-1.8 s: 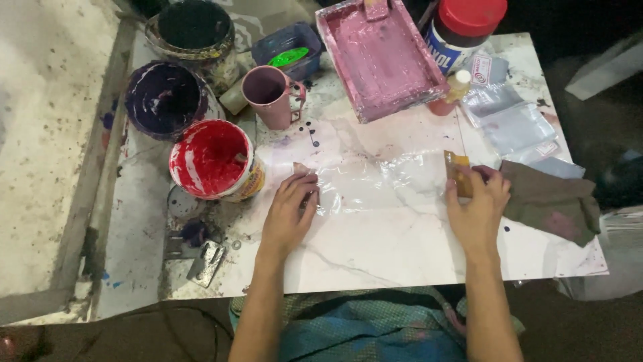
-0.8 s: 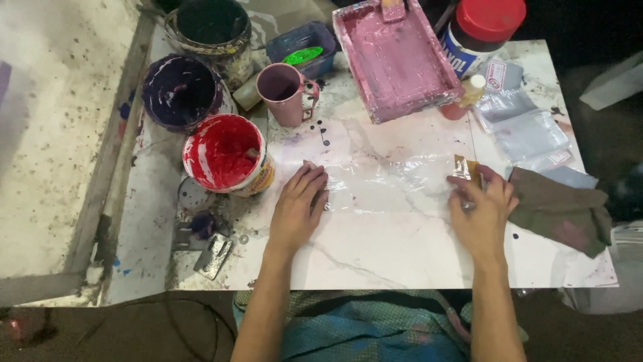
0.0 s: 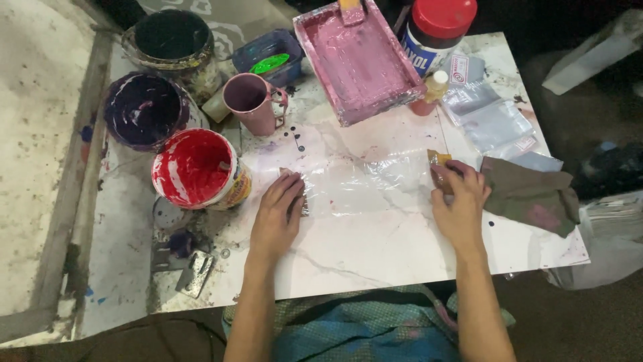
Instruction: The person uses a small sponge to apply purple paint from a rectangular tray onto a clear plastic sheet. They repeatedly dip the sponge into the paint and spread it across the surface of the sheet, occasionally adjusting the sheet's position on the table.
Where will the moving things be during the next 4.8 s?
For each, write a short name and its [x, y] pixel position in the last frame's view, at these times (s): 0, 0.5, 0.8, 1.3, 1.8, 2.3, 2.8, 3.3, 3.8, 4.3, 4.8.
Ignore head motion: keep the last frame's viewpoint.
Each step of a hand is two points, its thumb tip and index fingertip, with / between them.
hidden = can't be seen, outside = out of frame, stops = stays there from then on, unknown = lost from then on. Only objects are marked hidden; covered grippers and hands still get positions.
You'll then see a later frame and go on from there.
pink-stained rectangular screen frame (tray): [359, 60] [359, 60] [358, 53] [354, 52] [327, 184] [310, 192] [304, 192] [311, 190] [321, 189] [297, 192] [297, 190]
clear plastic sheet with taped ends: [369, 185] [361, 185] [349, 187] stops
left hand: [303, 199]/[304, 183] [293, 199]/[299, 182] [288, 196]/[296, 181] [278, 193]/[286, 178] [267, 188]/[273, 175] [262, 189]/[268, 182] [256, 191]/[265, 186] [264, 192]/[269, 179] [274, 197]/[280, 179] [250, 194]/[266, 204] [256, 192]/[267, 201]
right hand: [437, 192]/[433, 171] [460, 164]/[455, 147] [432, 79]/[420, 85] [422, 106]/[426, 109] [382, 228]/[377, 221] [357, 227]/[356, 222] [347, 231]/[349, 221] [355, 229]/[356, 222] [370, 227]/[370, 221] [343, 225]/[343, 220] [340, 226]/[343, 220]

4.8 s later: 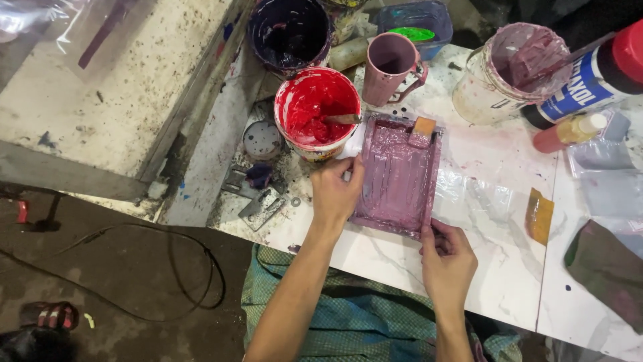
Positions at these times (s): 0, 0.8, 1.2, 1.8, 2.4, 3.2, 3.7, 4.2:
small orange-topped squeegee (sponge): [422, 132] [422, 132] [418, 144] [403, 194] [392, 204] [413, 175] [398, 202] [400, 190]
left hand: [360, 160]/[364, 173] [408, 242]/[370, 165] stops
right hand: [427, 227]/[428, 222] [439, 151]/[447, 126] [413, 152]/[414, 145] [409, 197]/[398, 192] [394, 213]/[388, 210] [409, 186]/[409, 184] [400, 211]/[395, 209] [401, 195]/[399, 197]

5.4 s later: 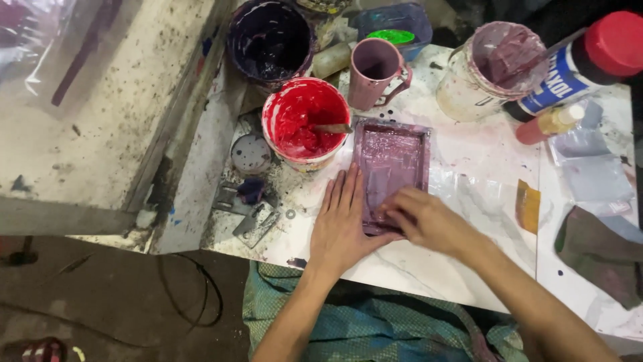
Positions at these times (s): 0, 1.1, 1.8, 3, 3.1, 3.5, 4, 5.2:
pink-stained rectangular screen frame (tray): [391, 179] [393, 181] [394, 181] [400, 178] [400, 178] [401, 180] [385, 172] [444, 196]
small orange-topped squeegee (sponge): [385, 213] [410, 149] [414, 150] [478, 130] stops
left hand: [400, 244]/[361, 173] [403, 245]/[361, 173] [404, 246]/[363, 174] [379, 215]/[342, 188] [368, 211]/[348, 191] [363, 208]/[359, 196] [344, 203]/[342, 192] [407, 223]/[400, 204]
right hand: [384, 211]/[384, 210] [403, 153]/[403, 146] [412, 152]/[414, 146] [456, 152]/[449, 129] [454, 152]/[448, 130] [455, 152]/[450, 129] [460, 149]/[454, 128] [483, 199]/[481, 185]

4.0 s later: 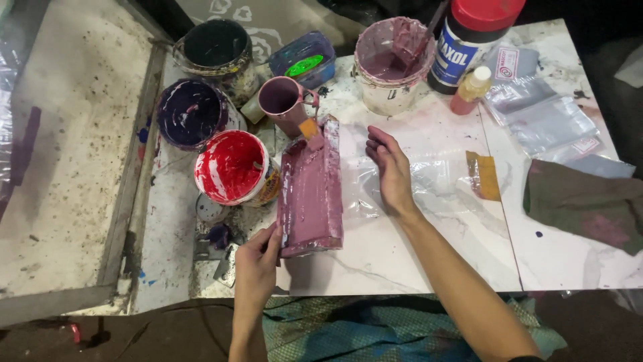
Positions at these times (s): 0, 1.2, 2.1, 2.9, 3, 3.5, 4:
pink-stained rectangular screen frame (tray): [310, 191] [379, 195] [371, 198] [365, 198] stops
small orange-topped squeegee (sponge): [311, 133] [311, 133] [349, 154] [320, 197] [313, 213] [298, 211] [300, 191]
left hand: [279, 230]/[284, 219] [349, 230]/[341, 214] [398, 256]/[339, 204] [389, 251]/[333, 205] stops
right hand: [380, 147]/[371, 129] [416, 187]/[411, 174] [387, 149]/[383, 124] [394, 193]/[374, 180] [396, 210]/[374, 197] [375, 208]/[360, 199] [372, 181]/[362, 176]

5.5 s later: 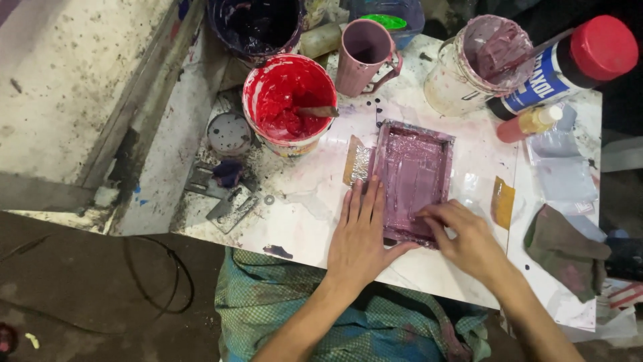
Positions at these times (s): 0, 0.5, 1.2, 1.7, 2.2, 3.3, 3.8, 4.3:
small orange-topped squeegee (sponge): [423, 219] [438, 156] [432, 166] [422, 169] [414, 167] [426, 162] [445, 159] [444, 139]
right hand: [426, 219]/[419, 210] [439, 157]/[441, 149] [437, 170]/[434, 164] [424, 176]/[420, 169] [413, 176]/[408, 168] [430, 168]/[432, 156] [446, 161]/[445, 151] [505, 144]/[500, 118]

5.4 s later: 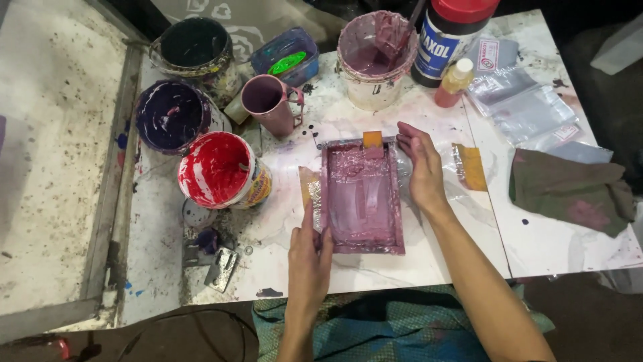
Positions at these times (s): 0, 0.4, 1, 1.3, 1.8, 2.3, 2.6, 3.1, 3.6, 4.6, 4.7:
pink-stained rectangular screen frame (tray): [362, 196] [356, 189] [478, 190] [472, 201] [389, 194] [384, 191] [385, 191] [384, 190] [384, 189] [376, 190] [376, 191]
small orange-topped squeegee (sponge): [373, 145] [373, 145] [373, 145] [373, 145] [373, 145] [373, 145] [373, 145] [373, 145] [390, 163] [397, 206] [395, 215]
left hand: [331, 233]/[307, 199] [326, 233]/[298, 199] [310, 211]/[302, 190] [307, 213]/[302, 188] [301, 216]/[297, 191] [303, 215]/[299, 192] [303, 216]/[298, 192] [346, 227]/[324, 194] [411, 244]/[356, 196] stops
right hand: [416, 137]/[401, 124] [406, 170]/[400, 154] [526, 210]/[531, 189] [521, 221]/[527, 197] [430, 204]/[434, 182] [425, 204]/[432, 186] [426, 205]/[434, 186] [409, 140]/[404, 117] [398, 167]/[393, 155] [415, 208]/[394, 198] [415, 214]/[396, 206]

